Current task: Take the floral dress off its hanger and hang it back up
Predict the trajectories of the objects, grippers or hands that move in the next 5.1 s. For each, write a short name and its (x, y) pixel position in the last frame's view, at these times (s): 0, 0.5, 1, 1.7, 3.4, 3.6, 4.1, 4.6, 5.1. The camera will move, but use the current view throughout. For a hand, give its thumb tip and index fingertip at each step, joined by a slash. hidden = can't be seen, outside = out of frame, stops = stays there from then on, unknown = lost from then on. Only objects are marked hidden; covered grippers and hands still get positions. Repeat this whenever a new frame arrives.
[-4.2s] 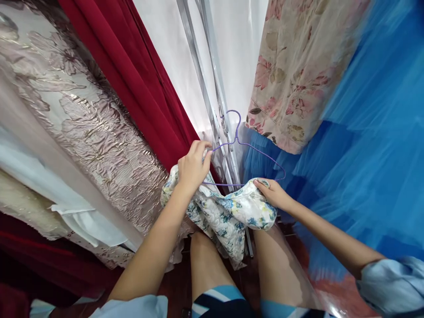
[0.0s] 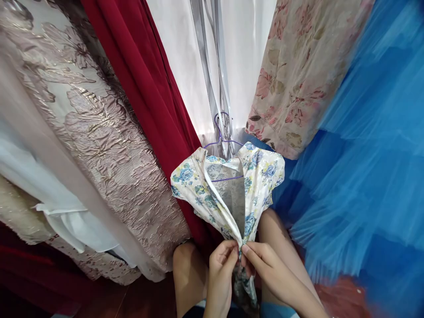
white dress with blue floral print: (229, 201) (230, 202) (229, 199) (227, 205) (241, 206) (251, 227) (259, 232) (227, 220) (224, 207)
left hand: (241, 246)/(242, 247) (240, 250)/(243, 249) (240, 252)/(246, 251) (239, 259)/(245, 263) (213, 192)/(212, 194) (234, 194)/(235, 199) (244, 230)/(248, 225) (174, 203)/(176, 205) (156, 172)/(162, 176)

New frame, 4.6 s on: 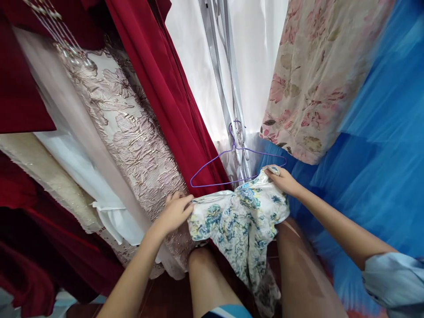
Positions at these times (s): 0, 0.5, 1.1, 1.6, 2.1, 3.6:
white dress with blue floral print: (242, 225) (239, 212) (242, 216) (248, 230) (272, 245) (232, 213)
left hand: (193, 206)/(195, 208) (178, 178)/(182, 181) (185, 179)/(188, 181) (190, 221)/(182, 226) (234, 291)/(232, 297) (181, 195)/(181, 196)
right hand: (266, 171)/(265, 173) (268, 176)/(271, 181) (270, 176)/(274, 183) (270, 175)/(277, 182) (269, 176)/(275, 182) (266, 179)/(269, 185)

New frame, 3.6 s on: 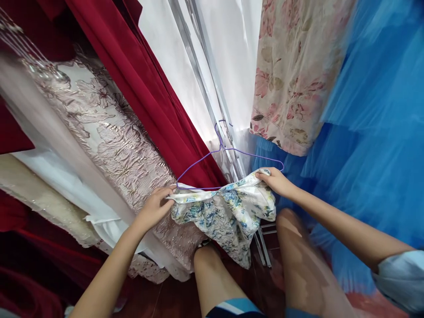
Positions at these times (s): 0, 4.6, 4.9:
white dress with blue floral print: (227, 212) (244, 213) (249, 207)
right hand: (257, 175)/(261, 180) (255, 242)/(268, 252) (259, 243)/(272, 252)

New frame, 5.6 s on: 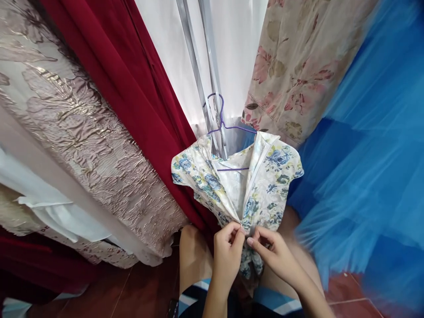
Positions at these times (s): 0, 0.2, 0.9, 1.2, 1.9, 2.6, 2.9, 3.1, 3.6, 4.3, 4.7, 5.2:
white dress with blue floral print: (238, 190) (237, 188) (230, 189) (228, 188) (231, 184) (226, 188) (229, 191) (228, 186) (228, 185) (226, 178) (238, 184) (247, 182)
left hand: (242, 230)/(245, 239) (242, 231)/(244, 241) (242, 243)/(242, 257) (233, 240)/(234, 238) (241, 236)/(241, 242) (235, 244)/(238, 245) (241, 247)/(244, 246) (239, 245)/(242, 246) (226, 165)/(229, 155) (154, 151)/(157, 153) (204, 189)/(202, 187) (238, 195)/(239, 195)
right hand: (249, 239)/(259, 250) (249, 237)/(254, 249) (241, 236)/(243, 243) (237, 236)/(237, 243) (239, 227)/(240, 232) (227, 176)/(227, 177) (227, 155)/(227, 157) (227, 154)/(227, 158) (235, 164)/(234, 170) (230, 190)/(230, 196) (234, 203)/(234, 207) (246, 192)/(266, 170)

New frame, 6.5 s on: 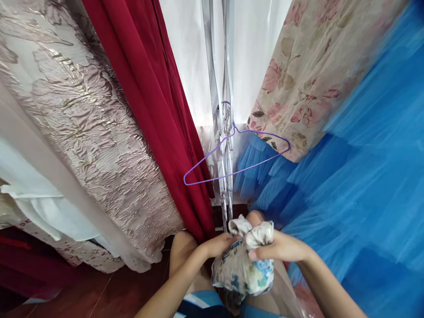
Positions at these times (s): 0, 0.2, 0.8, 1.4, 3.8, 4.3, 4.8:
white dress with blue floral print: (244, 261) (246, 257) (230, 206) (228, 204) hidden (213, 213) (215, 214)
purple wire hanger: (236, 150) (236, 150) (236, 150) (243, 149) hidden (221, 153) (221, 153)
left hand: (240, 237)/(238, 253) (217, 242)/(211, 257) (175, 194)/(182, 186) (198, 156)/(203, 155) unknown
right hand: (251, 259)/(254, 259) (267, 242)/(262, 240) (261, 165)/(257, 154) (255, 182)/(254, 186) (225, 288)/(215, 264) (235, 233)/(234, 232) (235, 237)/(243, 251)

